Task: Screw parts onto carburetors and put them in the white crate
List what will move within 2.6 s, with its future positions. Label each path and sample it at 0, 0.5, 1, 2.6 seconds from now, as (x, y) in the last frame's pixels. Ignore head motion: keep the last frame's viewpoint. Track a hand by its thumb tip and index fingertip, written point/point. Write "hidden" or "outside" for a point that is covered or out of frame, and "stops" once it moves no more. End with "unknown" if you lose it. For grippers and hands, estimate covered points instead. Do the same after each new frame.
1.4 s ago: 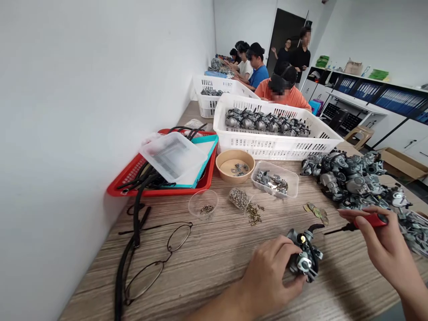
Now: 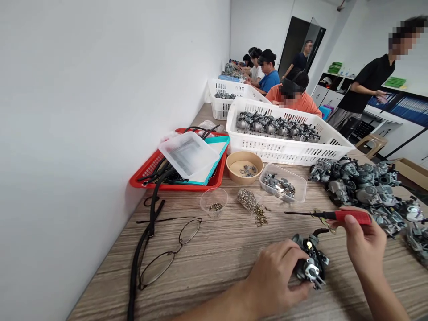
red-handled screwdriver: (338, 216) (406, 268) (394, 267) (405, 281)
right hand: (344, 212)/(341, 211) outside/(412, 256) (413, 267)/(400, 257) (404, 273)/(403, 271)

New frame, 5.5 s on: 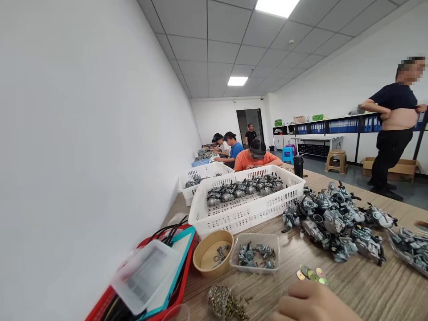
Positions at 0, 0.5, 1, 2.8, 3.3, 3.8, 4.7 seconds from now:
red-handled screwdriver: hidden hidden outside hidden outside outside (231, 276)

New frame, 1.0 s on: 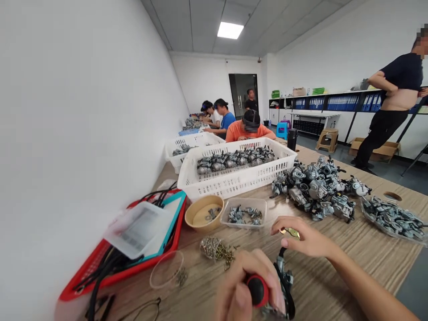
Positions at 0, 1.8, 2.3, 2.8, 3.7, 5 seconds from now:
grey metal carburetor: (282, 287) hidden hidden (257, 292) (258, 289) (246, 292)
red-handled screwdriver: (257, 292) hidden (236, 300) (197, 266) (219, 229) (167, 274)

